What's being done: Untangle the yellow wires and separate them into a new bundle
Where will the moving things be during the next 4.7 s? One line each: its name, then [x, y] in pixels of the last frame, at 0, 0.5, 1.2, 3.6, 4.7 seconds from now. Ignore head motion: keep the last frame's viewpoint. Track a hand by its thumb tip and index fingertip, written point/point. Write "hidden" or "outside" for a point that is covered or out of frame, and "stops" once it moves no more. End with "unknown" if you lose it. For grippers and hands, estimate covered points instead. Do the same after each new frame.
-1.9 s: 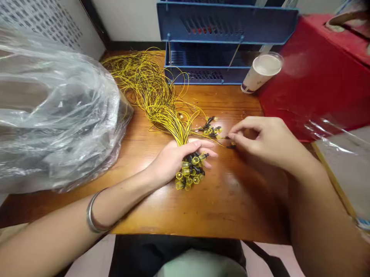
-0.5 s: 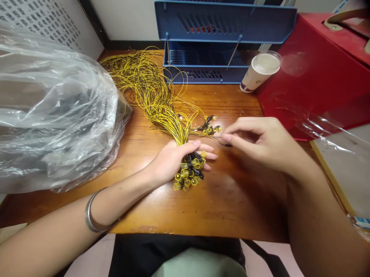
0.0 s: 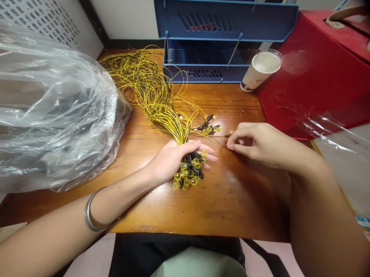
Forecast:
single yellow wire with connector: [227, 145] [208, 140] hidden hidden hidden
left hand: [206, 142]/[214, 154] [207, 136]/[216, 147] [206, 141]/[213, 156] [204, 138]/[214, 150] [204, 134]/[216, 149]
right hand: [228, 145]/[229, 149] [210, 142]/[210, 143] [230, 135]/[226, 132] [215, 138]/[211, 146] [207, 143]/[211, 145]

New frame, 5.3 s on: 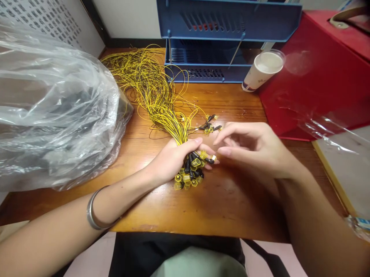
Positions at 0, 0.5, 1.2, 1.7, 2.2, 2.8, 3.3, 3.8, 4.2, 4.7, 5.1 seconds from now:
single yellow wire with connector: hidden hidden [209, 130] [207, 137] [207, 158] hidden hidden hidden hidden hidden hidden
single yellow wire with connector: hidden hidden hidden hidden hidden [209, 128] [207, 144] [205, 153] [204, 155] [205, 159] hidden
left hand: [209, 139]/[217, 157] [211, 138]/[220, 160] [209, 142]/[217, 153] [206, 131]/[219, 143] [207, 137]/[217, 153] [207, 136]/[217, 155] [205, 131]/[216, 153] unknown
right hand: [212, 153]/[214, 152] [206, 164]/[205, 162] [209, 134]/[206, 129] [211, 137]/[211, 139] [211, 138]/[208, 142] [213, 131]/[210, 130] [210, 145]/[205, 145] [208, 153]/[202, 152] [212, 153]/[202, 153] [215, 134]/[210, 126] [205, 131]/[199, 127]

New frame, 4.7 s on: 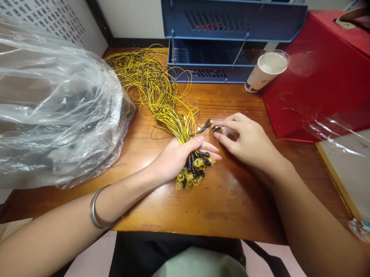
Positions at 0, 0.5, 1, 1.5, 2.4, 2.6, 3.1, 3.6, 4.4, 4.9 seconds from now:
single yellow wire with connector: hidden [200, 130] [206, 133] [214, 141] hidden hidden hidden hidden hidden hidden
single yellow wire with connector: hidden hidden hidden hidden [215, 134] [217, 136] [208, 140] hidden hidden hidden
single yellow wire with connector: hidden hidden hidden hidden [209, 122] [209, 122] [209, 122] [209, 122] [222, 129] [207, 148]
left hand: [208, 136]/[219, 153] [208, 137]/[220, 153] [208, 137]/[220, 152] [205, 133]/[219, 147] [205, 138]/[216, 152] [204, 138]/[216, 151] [209, 135]/[214, 149] [206, 137]/[215, 151] [208, 137]/[217, 147] [204, 134]/[213, 144]
right hand: [217, 134]/[212, 126] [207, 131]/[201, 127] [205, 135]/[204, 134] [210, 147]/[211, 142] [222, 135]/[215, 129] [219, 138]/[216, 137] [203, 145]/[207, 139] [220, 128]/[209, 123] [216, 132]/[214, 128] [203, 154]/[198, 145]

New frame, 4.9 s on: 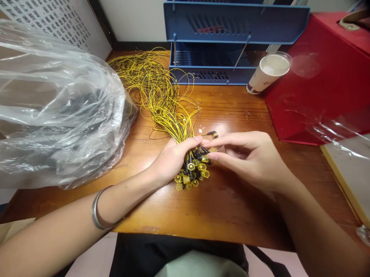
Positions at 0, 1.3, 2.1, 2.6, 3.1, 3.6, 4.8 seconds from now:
single yellow wire with connector: [209, 150] [212, 158] hidden hidden hidden hidden hidden
single yellow wire with connector: [212, 134] [214, 134] [212, 148] hidden hidden hidden hidden
left hand: [206, 136]/[215, 146] [206, 141]/[214, 149] [201, 137]/[216, 142] [209, 138]/[218, 156] [212, 157]/[221, 166] [208, 151]/[220, 170] [205, 141]/[223, 144]
right hand: [205, 156]/[200, 147] [216, 137]/[211, 136] [209, 154]/[205, 151] [208, 133]/[209, 157] [172, 154]/[177, 168] [193, 135]/[191, 126] [210, 157]/[209, 156]

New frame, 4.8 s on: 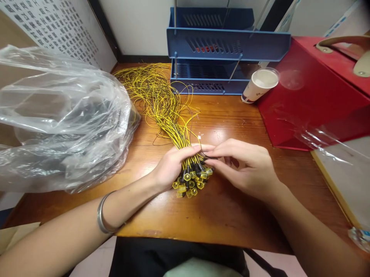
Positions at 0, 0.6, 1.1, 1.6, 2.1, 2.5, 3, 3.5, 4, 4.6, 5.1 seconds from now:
bundle of yellow and black wires: [176, 131] [177, 132] [179, 131] [186, 118] [183, 124] [193, 113] [194, 111] [198, 105] [195, 107] [202, 103] [203, 103]
left hand: [204, 147]/[220, 150] [204, 143]/[218, 151] [211, 153]/[220, 158] [215, 154]/[218, 162] [210, 157]/[209, 174] [202, 133]/[213, 137] [205, 142]/[211, 147] [188, 124]/[205, 127] [171, 120]/[196, 123] [181, 122]/[202, 118] [168, 118]/[192, 116]
right hand: [208, 162]/[207, 161] [212, 168]/[200, 171] [173, 158]/[186, 170] [176, 131]/[170, 149] unknown

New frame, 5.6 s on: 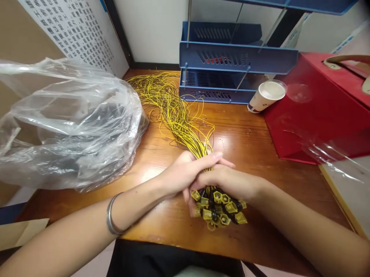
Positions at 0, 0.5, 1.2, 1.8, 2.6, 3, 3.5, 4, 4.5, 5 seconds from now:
bundle of yellow and black wires: [192, 142] [187, 144] [194, 148] [190, 144] [209, 144] [206, 143] [208, 139] [209, 141] [209, 135] [211, 143]
left hand: [224, 153]/[233, 166] [216, 153]/[215, 168] [222, 157]/[220, 170] [219, 154]/[207, 177] [219, 144]/[205, 156] [222, 157]/[217, 171] [206, 152]/[209, 154] [176, 124]/[184, 131] [162, 126]/[164, 126] [179, 137]/[183, 123]

